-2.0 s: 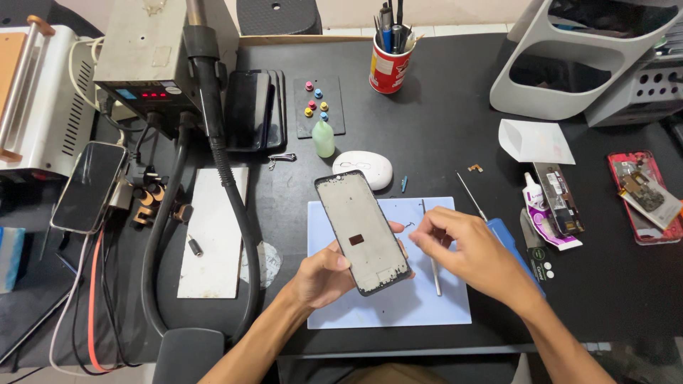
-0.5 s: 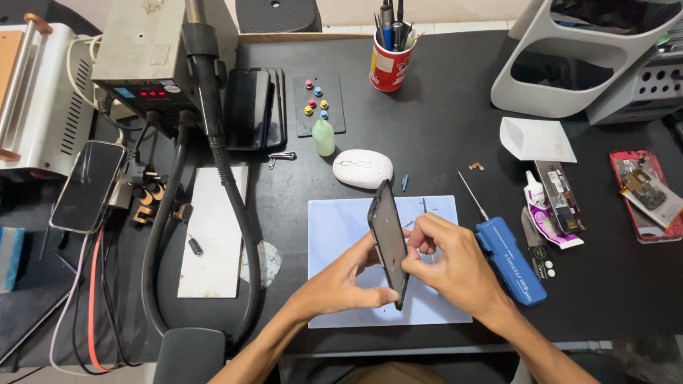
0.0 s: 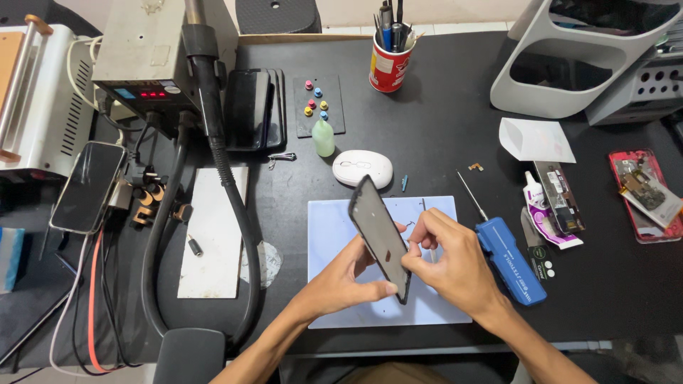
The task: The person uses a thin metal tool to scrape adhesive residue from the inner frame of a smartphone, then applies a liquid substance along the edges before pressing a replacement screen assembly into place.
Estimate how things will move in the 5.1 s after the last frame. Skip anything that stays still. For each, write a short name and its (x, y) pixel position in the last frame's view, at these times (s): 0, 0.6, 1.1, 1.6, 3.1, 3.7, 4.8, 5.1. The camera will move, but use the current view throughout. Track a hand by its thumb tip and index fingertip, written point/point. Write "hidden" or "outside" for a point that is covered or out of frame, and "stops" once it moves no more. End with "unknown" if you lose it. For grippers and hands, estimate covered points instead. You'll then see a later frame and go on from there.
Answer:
smartphone frame with grey inner plate: (381, 239) (356, 227) (358, 222) (381, 235) (377, 233) (371, 236) (368, 230) (353, 210)
left hand: (393, 292)/(398, 231) (345, 268)/(392, 220) (362, 262)/(388, 215) (394, 291)/(397, 223) (388, 289)/(397, 227) (365, 275)/(402, 230) (351, 266)/(397, 217) (346, 245)/(370, 199)
right hand: (408, 253)/(422, 246) (453, 214)/(463, 230) (412, 239)/(408, 232) (408, 245)/(408, 238) (412, 251)/(422, 242) (425, 240)/(426, 243) (419, 231)/(413, 226) (421, 220)/(433, 227)

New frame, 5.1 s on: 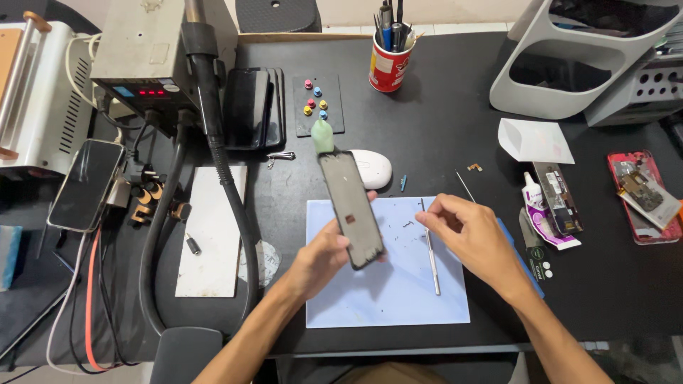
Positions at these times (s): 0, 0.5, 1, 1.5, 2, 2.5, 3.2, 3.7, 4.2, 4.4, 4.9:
smartphone frame with grey inner plate: (351, 209) (338, 200) (348, 222) (367, 232) (372, 232) (379, 230) (368, 237) stops
thin silver scraping knife: (430, 249) (430, 249) (428, 268) (445, 261) (425, 260) (428, 258) (452, 276) (433, 284) stops
left hand: (344, 245)/(369, 198) (332, 227)/(353, 201) (348, 232)/(355, 217) (375, 243)/(375, 227) (370, 247)/(381, 242) (364, 253)/(386, 226) (357, 263)/(377, 240) (360, 263)/(381, 238) stops
right hand: (420, 220)/(432, 226) (413, 245)/(435, 227) (431, 253)/(425, 252) (413, 276)/(427, 255) (383, 289)/(413, 245) (396, 278)/(410, 245) (441, 285)/(435, 259) (416, 283)/(419, 267) stops

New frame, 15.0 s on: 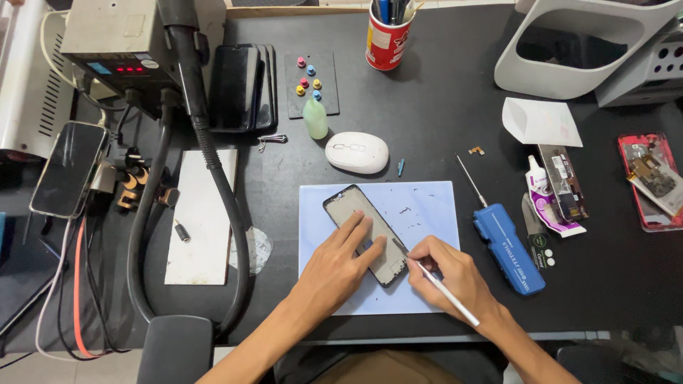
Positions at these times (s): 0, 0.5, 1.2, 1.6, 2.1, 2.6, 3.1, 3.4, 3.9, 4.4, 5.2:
thin silver scraping knife: (434, 281) (435, 284) (418, 271) (412, 264) (414, 265) (422, 265) (430, 275) (430, 274) (431, 274) (424, 271) (421, 267)
right hand: (409, 266)/(415, 260) (409, 267)/(415, 260) (397, 255)/(404, 246) (391, 250)/(400, 244) (394, 249)/(402, 243) (400, 248)/(406, 242) (403, 259)/(412, 252) (404, 258)/(412, 251) (403, 259)/(410, 252) (401, 254)/(407, 249) (399, 251)/(406, 246)

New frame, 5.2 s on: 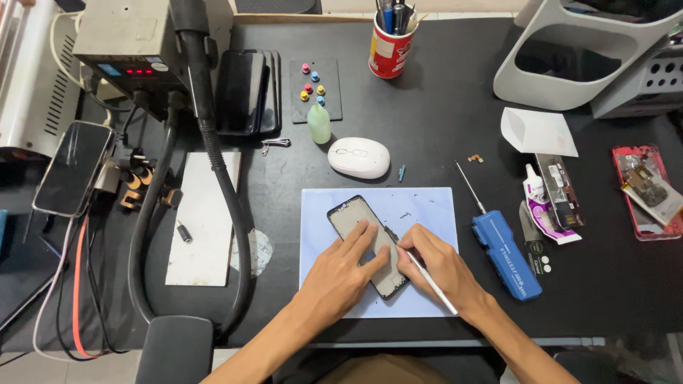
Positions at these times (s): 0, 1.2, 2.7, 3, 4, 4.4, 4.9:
thin silver scraping knife: (422, 271) (417, 269) (416, 279) (417, 277) (415, 274) (413, 269) (429, 283)
right hand: (401, 255)/(407, 250) (396, 254)/(401, 247) (397, 262)/(404, 255) (398, 262)/(405, 255) (394, 256)/(400, 251) (394, 252)/(400, 248) (407, 268)/(413, 263)

